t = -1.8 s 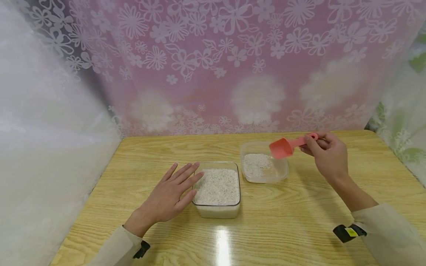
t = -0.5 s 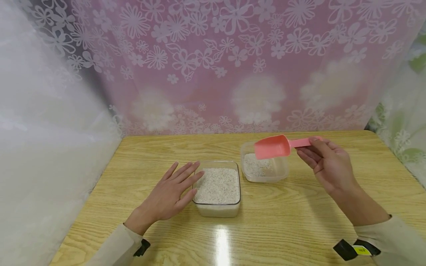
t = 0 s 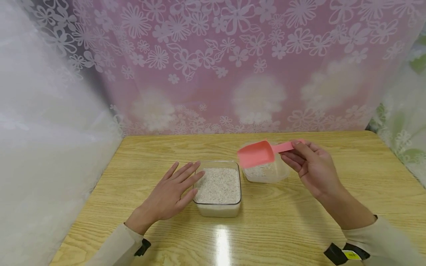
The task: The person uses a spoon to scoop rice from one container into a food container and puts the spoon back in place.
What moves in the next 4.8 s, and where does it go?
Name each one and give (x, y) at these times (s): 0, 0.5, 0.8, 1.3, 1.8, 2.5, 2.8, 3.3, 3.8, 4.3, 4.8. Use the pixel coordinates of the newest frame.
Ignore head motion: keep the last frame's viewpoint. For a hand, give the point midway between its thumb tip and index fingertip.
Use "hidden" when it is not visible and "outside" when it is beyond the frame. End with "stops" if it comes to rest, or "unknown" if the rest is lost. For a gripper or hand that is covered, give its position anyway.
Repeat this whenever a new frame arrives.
pink plastic scoop: (266, 152) (245, 165) (239, 172) (232, 179) (223, 188) (223, 188) (222, 187) (222, 185) (230, 179) (238, 172) (245, 167)
right hand: (298, 146) (275, 154) (266, 159) (256, 166) (245, 175) (247, 177) (248, 177) (250, 175) (259, 171) (268, 163) (275, 159)

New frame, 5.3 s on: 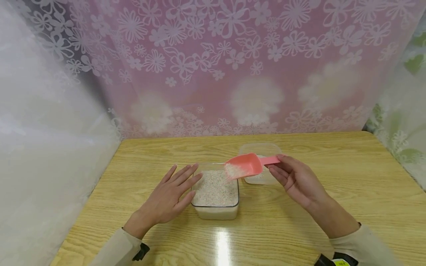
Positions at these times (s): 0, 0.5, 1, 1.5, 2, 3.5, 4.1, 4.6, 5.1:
pink plastic scoop: (252, 164) (276, 159) (288, 157) (288, 158) (287, 157) (288, 156) (291, 156) (291, 156) (290, 150)
right hand: (281, 157) (306, 156) (318, 155) (317, 155) (316, 153) (317, 147) (317, 145) (315, 147) (323, 144)

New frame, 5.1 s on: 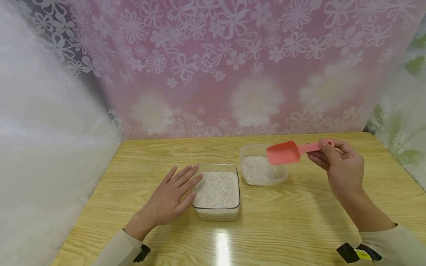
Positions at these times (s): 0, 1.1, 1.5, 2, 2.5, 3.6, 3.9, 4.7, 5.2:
pink plastic scoop: (292, 151) (246, 169) (233, 177) (223, 188) (220, 191) (227, 186) (231, 183) (239, 176) (248, 169)
right hand: (325, 145) (274, 157) (258, 164) (244, 175) (243, 178) (255, 175) (260, 173) (267, 168) (277, 162)

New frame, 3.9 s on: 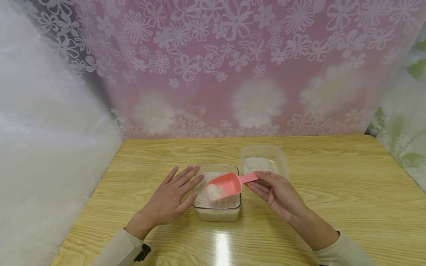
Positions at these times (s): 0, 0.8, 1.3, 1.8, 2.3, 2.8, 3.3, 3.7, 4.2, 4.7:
pink plastic scoop: (232, 183) (240, 177) (249, 170) (271, 159) (289, 152) (296, 151) (298, 150) stops
right hand: (261, 174) (268, 169) (278, 163) (300, 156) (318, 151) (325, 150) (326, 146) (327, 145) stops

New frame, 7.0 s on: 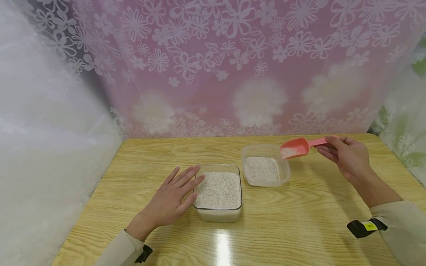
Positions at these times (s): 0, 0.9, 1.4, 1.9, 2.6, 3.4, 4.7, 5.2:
pink plastic scoop: (302, 146) (304, 147) (306, 150) (306, 153) (305, 153) (266, 160) (234, 168) (229, 180)
right hand: (331, 137) (333, 137) (335, 140) (337, 142) (338, 145) (299, 149) (247, 164) (242, 175)

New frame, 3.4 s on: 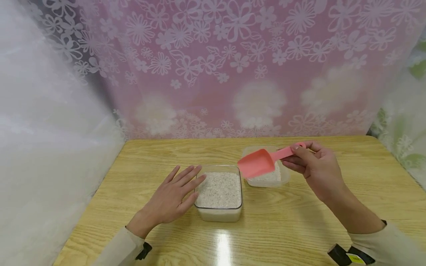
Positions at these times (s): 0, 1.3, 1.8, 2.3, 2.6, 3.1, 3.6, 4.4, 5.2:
pink plastic scoop: (266, 160) (235, 167) (230, 180) (231, 187) (231, 186) (235, 179) (235, 179) (236, 177) (247, 168)
right hand: (298, 150) (247, 164) (242, 175) (249, 176) (252, 175) (258, 165) (259, 165) (261, 165) (274, 159)

